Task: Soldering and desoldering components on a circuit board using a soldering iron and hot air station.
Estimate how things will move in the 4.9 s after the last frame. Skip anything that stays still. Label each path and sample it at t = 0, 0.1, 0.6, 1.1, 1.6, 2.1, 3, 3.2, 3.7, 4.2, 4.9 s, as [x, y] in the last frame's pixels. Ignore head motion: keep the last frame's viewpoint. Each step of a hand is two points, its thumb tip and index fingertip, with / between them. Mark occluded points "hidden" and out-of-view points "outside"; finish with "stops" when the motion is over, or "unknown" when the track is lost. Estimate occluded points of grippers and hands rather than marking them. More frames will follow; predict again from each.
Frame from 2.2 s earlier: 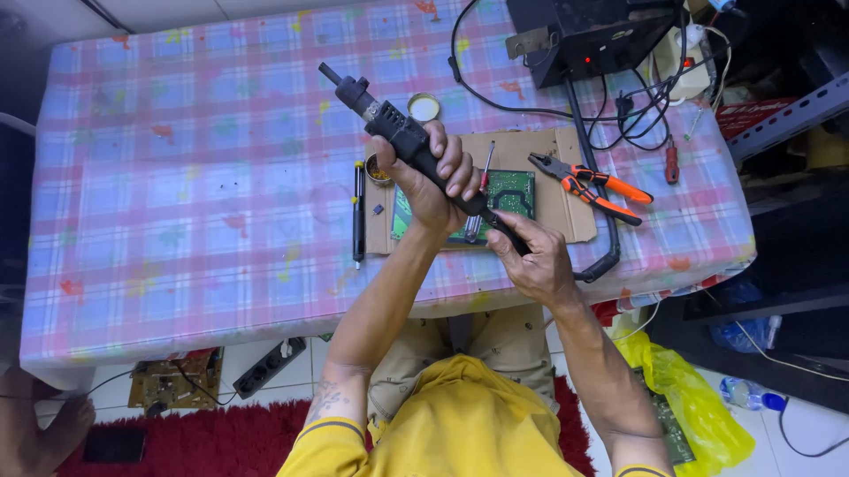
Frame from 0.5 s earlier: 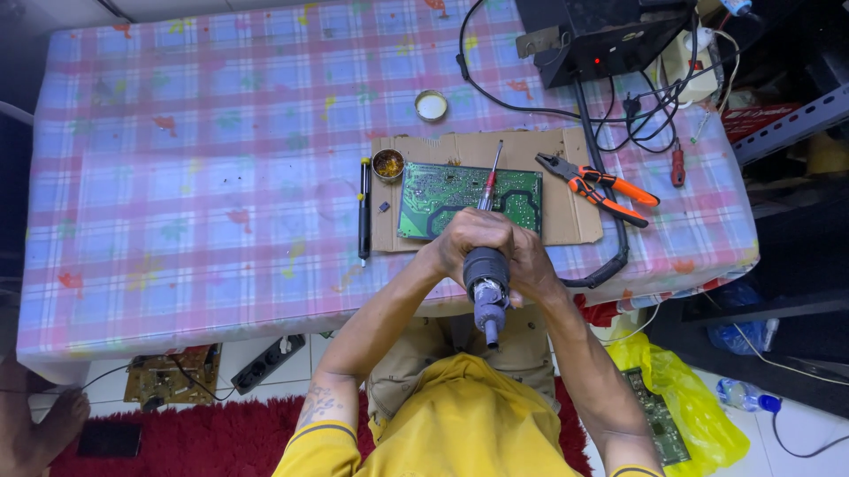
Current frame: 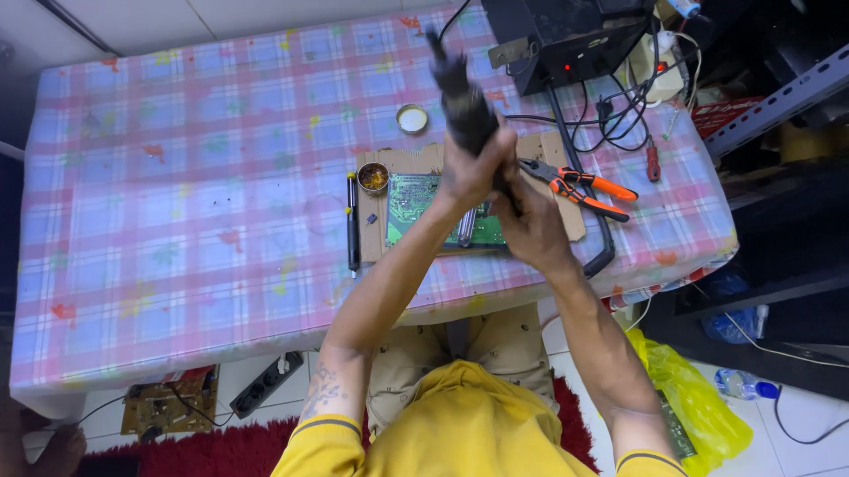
black hot air gun: [470, 119] [486, 63] [515, 40] stops
left hand: [515, 126]/[508, 152] [525, 58]/[524, 101] [534, 58]/[527, 48] [529, 77]/[475, 49] [523, 93]/[453, 64] [574, 140]/[521, 79] [675, 133]/[694, 80] [684, 124]/[708, 68] [699, 120]/[729, 60] [708, 111]/[735, 52] [701, 129]/[725, 66]
right hand: [489, 195]/[494, 190] [507, 160]/[510, 172] [522, 112]/[513, 127] [523, 107]/[530, 123] [568, 55]/[609, 45] [533, 80]/[564, 56] [639, 34]/[638, 25] [637, 32]/[637, 16] [632, 33]/[637, 26] [634, 30]/[640, 27] [636, 22]/[644, 21]

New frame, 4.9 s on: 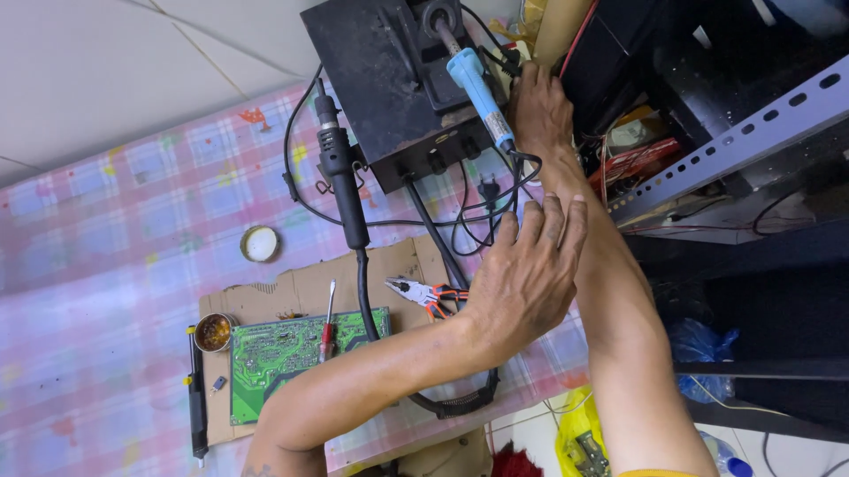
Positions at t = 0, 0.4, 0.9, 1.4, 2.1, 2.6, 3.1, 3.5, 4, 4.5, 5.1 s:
large black power plug with cord: hidden hidden [562, 212] [560, 245] hidden hidden hidden hidden hidden hidden [589, 249]
left hand: [570, 267]/[578, 197] [497, 274]/[509, 222] [458, 239]/[469, 198] [485, 228]/[491, 188] [509, 265]/[525, 213] [549, 270]/[531, 271] [541, 272]/[549, 254] [554, 364]/[588, 245] [565, 306]/[553, 289] [559, 315]/[566, 284] [535, 289]/[533, 275]
right hand: [516, 81]/[525, 78] [516, 76]/[524, 60] [564, 224]/[578, 195] [501, 277]/[511, 241] [505, 309]/[508, 290] [502, 237]/[503, 193] [513, 212]/[516, 171] [552, 337]/[579, 253] [503, 211]/[497, 167] [558, 193]/[556, 164] [557, 147]/[545, 125]

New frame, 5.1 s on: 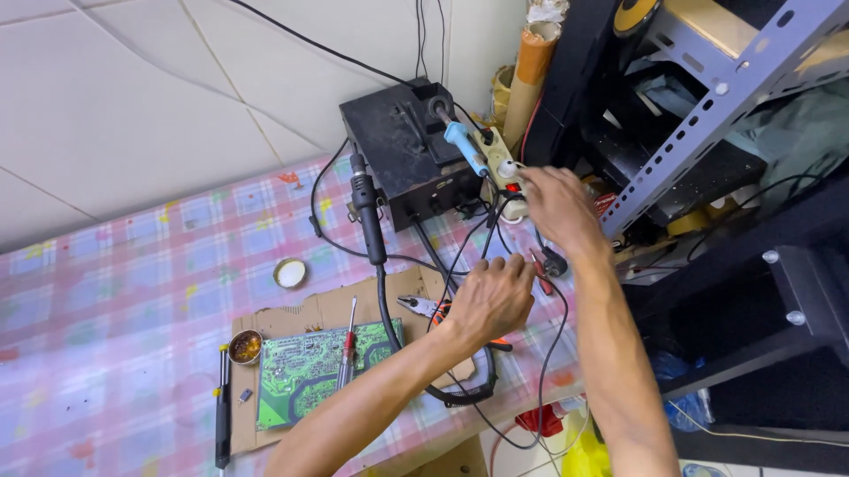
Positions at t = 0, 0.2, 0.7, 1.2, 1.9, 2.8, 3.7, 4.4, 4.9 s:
slim black soldering iron plug with cord: hidden hidden hidden hidden hidden [498, 95] [505, 150] [497, 152] [501, 156]
left hand: [523, 295]/[521, 282] [493, 287]/[479, 267] [453, 226]/[446, 197] [450, 224]/[442, 194] [442, 223]/[437, 191] [463, 254]/[443, 228] [537, 307]/[526, 248] [539, 304]/[540, 234] [524, 337]/[526, 274]
right hand: [529, 188]/[519, 176] [482, 193]/[494, 181] [476, 202]/[482, 198] [480, 214]/[493, 202] [495, 203]/[500, 205] [502, 111]/[506, 100] [504, 159]/[500, 147] [506, 160]/[491, 156] [510, 169]/[513, 143]

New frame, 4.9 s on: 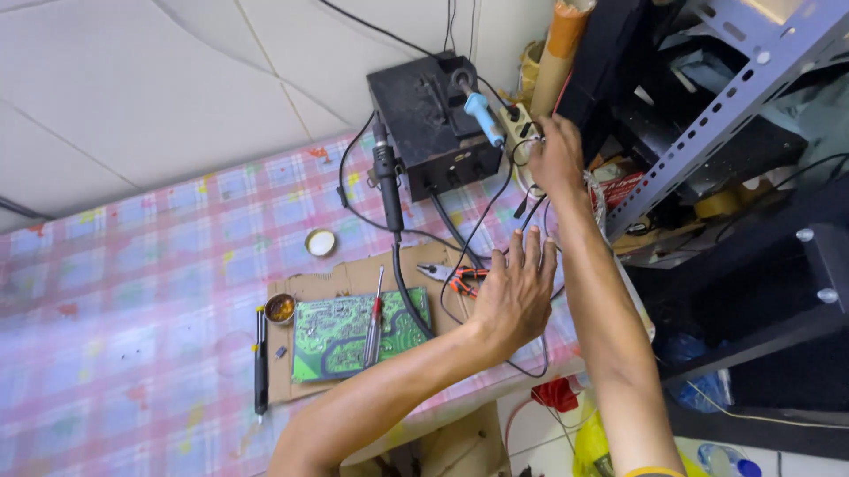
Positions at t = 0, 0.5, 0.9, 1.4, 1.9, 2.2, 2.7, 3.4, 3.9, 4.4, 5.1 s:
small round tin of flux: [280, 309] [280, 309] [280, 309] [280, 309] [280, 309] [280, 309] [280, 309] [282, 309] [277, 290] stops
left hand: [544, 304]/[548, 242] [452, 380]/[444, 366] [357, 411]/[353, 409] [322, 401]/[291, 371] [327, 406]/[302, 381] [319, 408]/[296, 386] [274, 322]/[258, 304] [295, 335]/[274, 277] [283, 314]/[259, 260] [356, 404]/[343, 299] [338, 365]/[298, 280]
right hand: [535, 143]/[539, 116] [433, 299]/[430, 279] [356, 375]/[349, 368] [390, 382]/[396, 357] [386, 372]/[389, 344] [391, 373]/[394, 350] [345, 345]/[347, 327] [307, 271]/[300, 262] [337, 253]/[335, 243] [336, 272]/[340, 267] [354, 363]/[360, 337]

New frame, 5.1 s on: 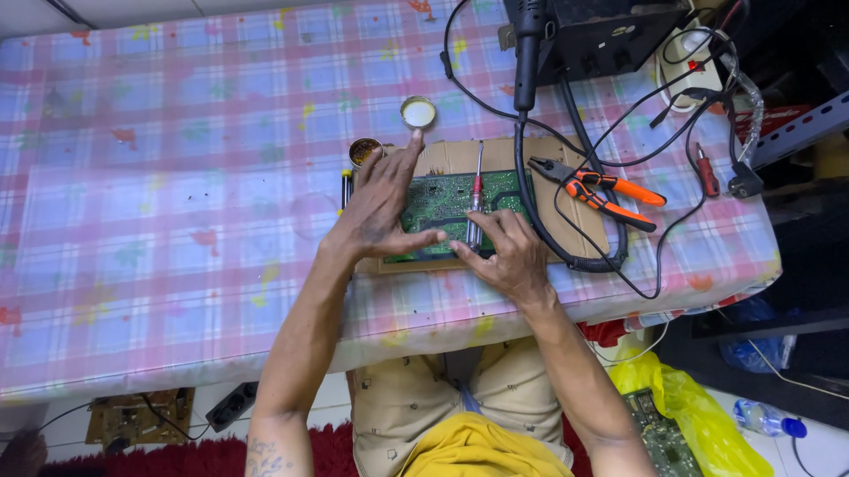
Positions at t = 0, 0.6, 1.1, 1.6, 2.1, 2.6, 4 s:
clear-handled screwdriver with red collar: [476, 195] [489, 188] [471, 212] [443, 163] [475, 187] [483, 192] [501, 250]
left hand: [447, 239]/[417, 132] [410, 194]/[413, 157] [397, 196]/[406, 160] [400, 194]/[414, 167] [402, 194]/[416, 167] [405, 198]/[418, 172] [422, 204]/[398, 177]
right hand: [457, 243]/[468, 216] [528, 225]/[514, 202] [502, 216]/[504, 212] [418, 159]/[431, 165] [457, 186]/[458, 183] [463, 189]/[463, 185] [485, 252]/[483, 235]

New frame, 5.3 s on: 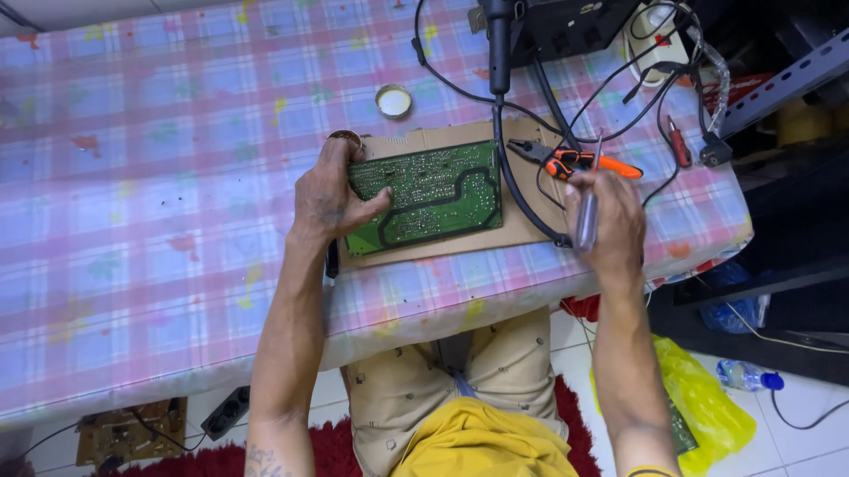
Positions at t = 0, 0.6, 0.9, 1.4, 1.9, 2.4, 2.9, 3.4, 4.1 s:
clear-handled screwdriver with red collar: [589, 196] [643, 205] [689, 220] [635, 209] [489, 182] [493, 173] [494, 208] [513, 208] [515, 239]
orange and black pliers: [564, 162] [609, 175] [668, 186] [665, 166] stops
left hand: [390, 192]/[359, 161] [395, 191]/[362, 160] [387, 193]/[355, 160] [393, 191]/[358, 161] [391, 195]/[360, 164] [394, 189]/[363, 158] [399, 193]/[384, 164] [351, 181]/[333, 153] [394, 266]/[346, 215]
right hand: [572, 191]/[574, 184] [621, 206]/[627, 198] [666, 217]/[678, 213] [613, 190]/[620, 194] [459, 185]/[467, 180] [462, 177]/[473, 168] [466, 211]/[472, 200] [485, 211]/[494, 202] [478, 261]/[501, 233]

